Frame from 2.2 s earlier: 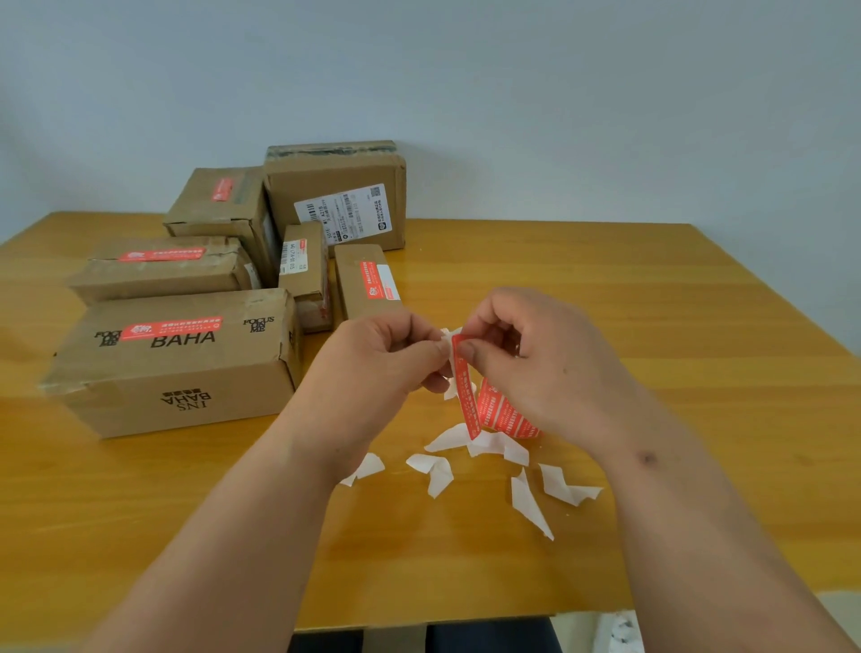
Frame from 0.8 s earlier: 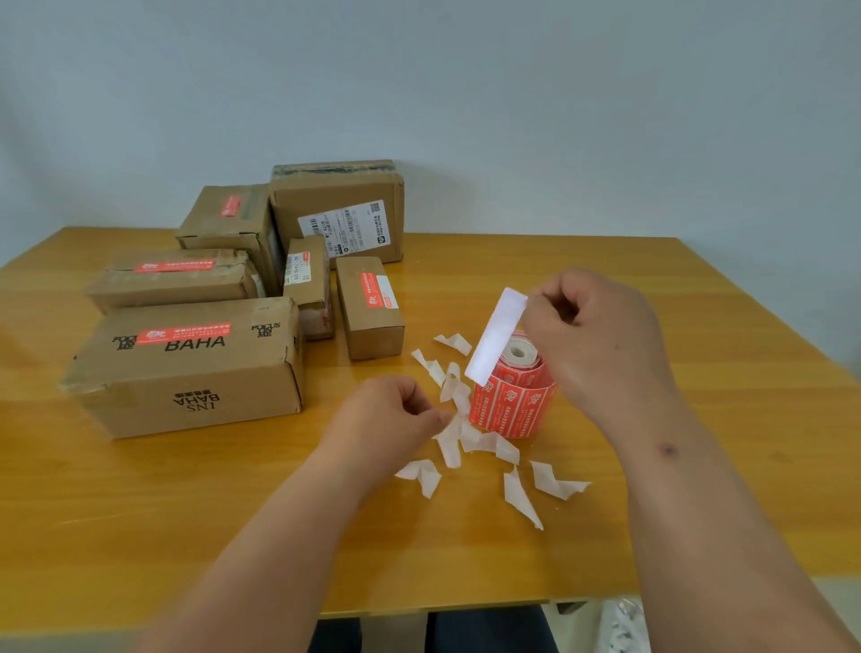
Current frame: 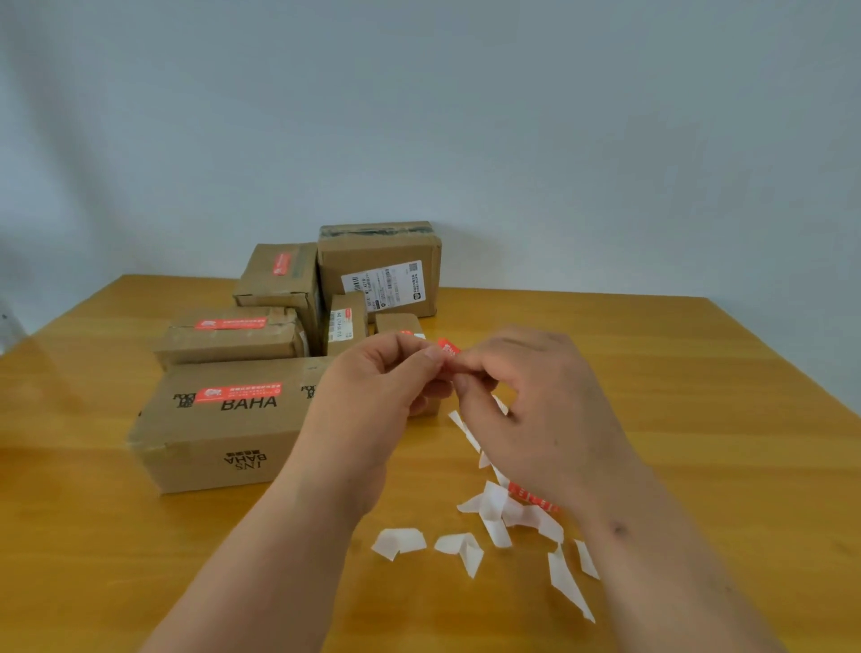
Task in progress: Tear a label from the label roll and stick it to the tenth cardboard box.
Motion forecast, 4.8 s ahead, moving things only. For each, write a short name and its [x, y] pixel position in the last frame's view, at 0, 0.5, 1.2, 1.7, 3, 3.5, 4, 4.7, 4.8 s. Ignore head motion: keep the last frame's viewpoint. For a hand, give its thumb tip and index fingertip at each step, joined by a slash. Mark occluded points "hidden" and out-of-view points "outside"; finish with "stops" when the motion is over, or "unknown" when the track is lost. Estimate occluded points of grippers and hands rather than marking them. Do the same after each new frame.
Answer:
large cardboard box with green-patterned tape: [381, 268] [381, 268] [381, 268] [374, 263] [319, 519] [367, 528] [380, 547] [360, 528] [360, 528]
red sticker label: [448, 350] [401, 300] [359, 223] [403, 209] [442, 401] [486, 420] [335, 441] [313, 463] [316, 458]
left hand: [439, 348]/[455, 361] [368, 296]/[387, 303] [326, 217]/[340, 222] [340, 219]/[316, 199] [105, 434]/[131, 394] [206, 502]/[233, 430] [365, 525]/[363, 413] [280, 424]/[296, 414] [285, 416]/[301, 397]
right hand: [458, 372]/[442, 374] [430, 319]/[425, 305] [383, 233]/[381, 230] [419, 221]/[418, 222] [483, 397]/[476, 404] [522, 425]/[511, 434] [392, 406]/[394, 427] [359, 414]/[352, 436] [360, 412]/[352, 433]

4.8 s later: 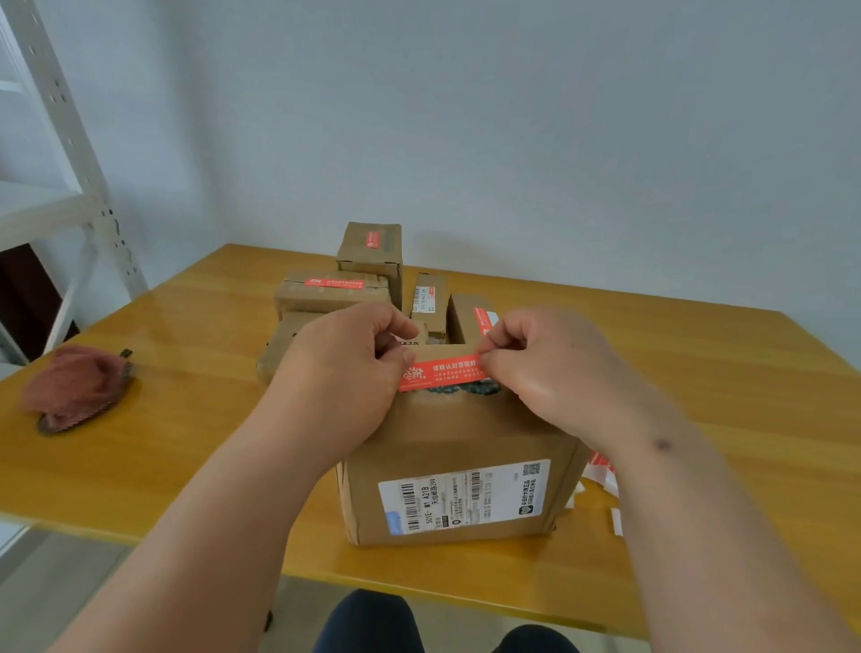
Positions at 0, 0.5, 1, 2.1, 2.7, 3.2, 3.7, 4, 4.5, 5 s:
large cardboard box with green-patterned tape: [457, 448] [457, 448] [457, 448] [457, 448] [457, 448] [457, 448] [457, 448] [457, 445] [435, 400] [442, 417]
left hand: [412, 341]/[425, 327] [414, 341]/[428, 327] [416, 339]/[425, 324] [456, 355]/[435, 327] [376, 352]/[420, 324] [402, 361]/[417, 321] [425, 379]/[409, 327] [421, 492]/[399, 346] [307, 324]/[314, 357] [326, 357]/[345, 393]
right hand: [474, 344]/[466, 361] [471, 361]/[467, 364] [470, 358]/[474, 366] [462, 350]/[490, 325] [496, 353]/[482, 333] [489, 343]/[483, 337] [488, 365]/[500, 336] [512, 468]/[512, 349] [616, 426]/[541, 340] [546, 349]/[538, 388]

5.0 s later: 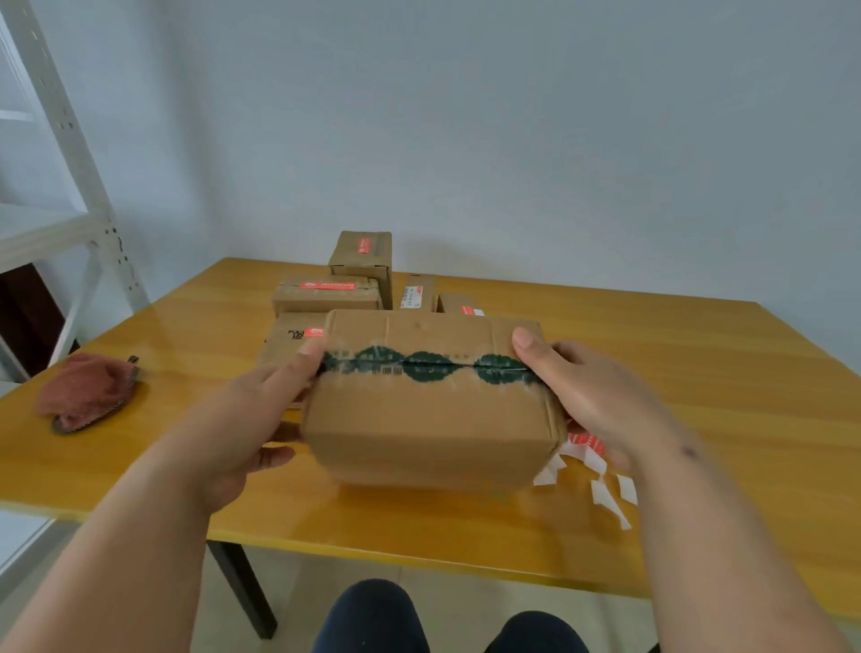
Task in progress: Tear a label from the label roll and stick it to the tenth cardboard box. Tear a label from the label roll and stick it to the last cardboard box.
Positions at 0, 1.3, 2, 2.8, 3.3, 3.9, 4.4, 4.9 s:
large cardboard box with green-patterned tape: [430, 400] [393, 390] stops
roll of red labels: [587, 439] [598, 398] [643, 396] [635, 390] [632, 388] [631, 381] stops
left hand: [321, 340]/[339, 376] [540, 361]/[551, 329] [609, 394]/[618, 381] [613, 396]/[606, 423] [609, 399]/[611, 428] [618, 388]/[613, 421] [616, 396]/[613, 423] [620, 387]/[613, 415]
right hand: [516, 326]/[514, 367] [599, 397]/[593, 395] [632, 406]/[632, 388] [618, 407]/[625, 410] [616, 413]/[631, 419] [611, 413]/[619, 410] [606, 420]/[623, 423] [611, 422]/[632, 424]

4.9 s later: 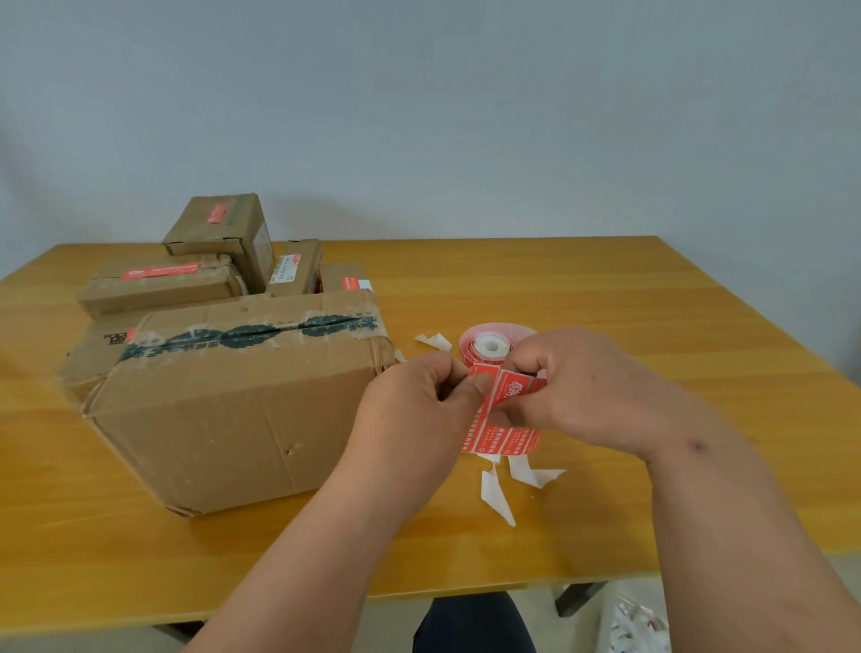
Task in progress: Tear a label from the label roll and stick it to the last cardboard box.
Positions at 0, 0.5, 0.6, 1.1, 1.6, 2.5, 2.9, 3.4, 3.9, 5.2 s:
red sticker label: [478, 407] [471, 405] [474, 406] [482, 400] [488, 389] [468, 382] [460, 375] [447, 363] [441, 367] [372, 389]
roll of red labels: [496, 364] [491, 363] [493, 364] [498, 365] [502, 368] [500, 372] [499, 376] [500, 377] [483, 398] [483, 398]
left hand: [487, 369]/[480, 404] [475, 371]/[474, 403] [481, 368]/[479, 396] [485, 382]/[482, 415] [495, 376]/[487, 411] [470, 366]/[466, 396] [459, 359]/[457, 388] [447, 352]/[449, 377] [453, 354]/[443, 357] [343, 445]/[352, 481]
right hand: [479, 412]/[504, 410] [478, 398]/[499, 399] [475, 409]/[507, 405] [472, 406]/[500, 408] [479, 412]/[512, 423] [480, 400]/[490, 407] [487, 413]/[494, 415] [492, 402]/[500, 385] [444, 311]/[443, 341] [369, 332]/[381, 359]

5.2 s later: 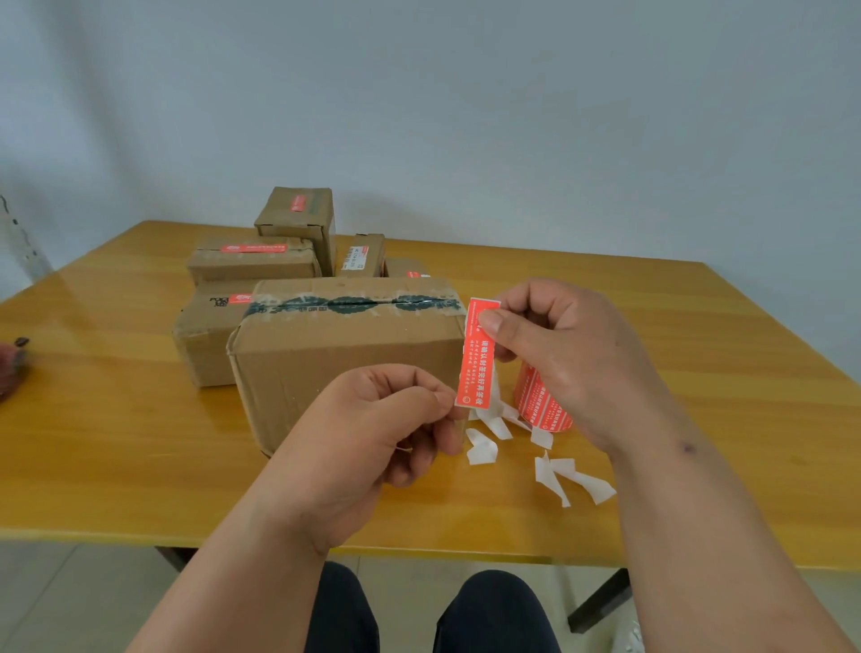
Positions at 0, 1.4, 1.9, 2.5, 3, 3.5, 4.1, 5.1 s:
red sticker label: [478, 354] [447, 370] [528, 348] [552, 303] [544, 302] [520, 320] [429, 304] [342, 275]
white strip of backing paper: hidden [404, 338] [487, 398] [509, 383] [545, 435] [545, 435] [545, 435] hidden
left hand: [447, 400]/[466, 424] [458, 370]/[469, 405] [449, 426]/[456, 449] [517, 413]/[514, 429] [519, 382]/[539, 351] [514, 327]/[511, 303] [406, 292]/[408, 277] [321, 259]/[329, 260]
right hand: [476, 306]/[482, 331] [459, 373]/[454, 398] [550, 330]/[544, 348] [597, 316]/[589, 335] [588, 316]/[580, 334] [519, 304]/[538, 339] [457, 300]/[447, 297] [366, 253]/[361, 260]

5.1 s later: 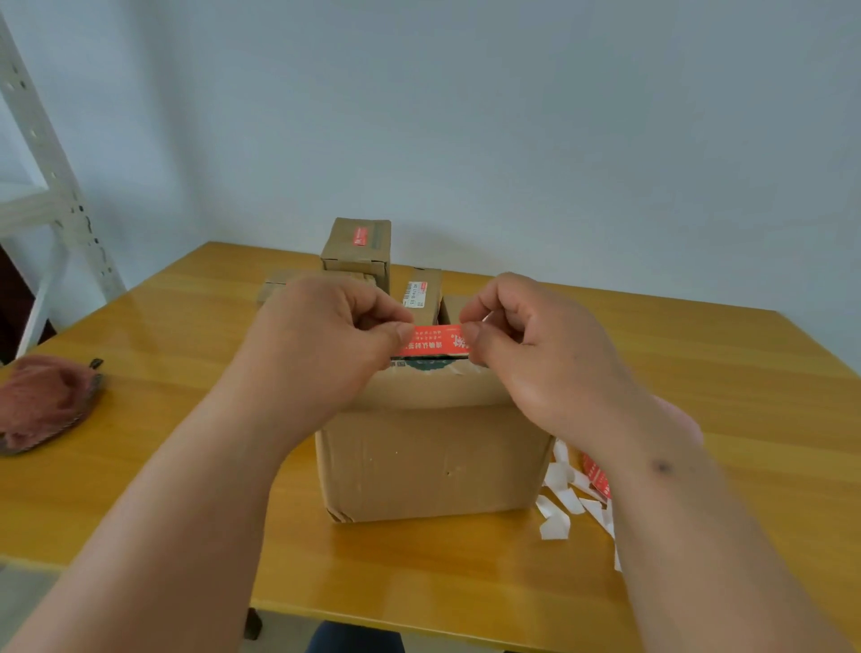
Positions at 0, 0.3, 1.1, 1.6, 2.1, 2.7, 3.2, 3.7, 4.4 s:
red sticker label: [435, 341] [433, 343] [430, 355] [430, 360] [432, 360] [433, 365] [442, 366] [439, 359] [431, 361]
left hand: [413, 322]/[423, 325] [405, 337]/[422, 338] [403, 334]/[412, 310] [403, 336]/[415, 312] [407, 340]/[417, 318] [407, 344]/[416, 317] [412, 341]/[448, 314] [430, 362]/[435, 327] [388, 346]/[374, 325]
right hand: [460, 319]/[456, 327] [465, 315]/[457, 327] [461, 328]/[453, 338] [452, 335]/[450, 342] [459, 335]/[452, 341] [460, 342]/[475, 344] [506, 339]/[457, 331] [495, 363]/[456, 357] [470, 350]/[478, 331]

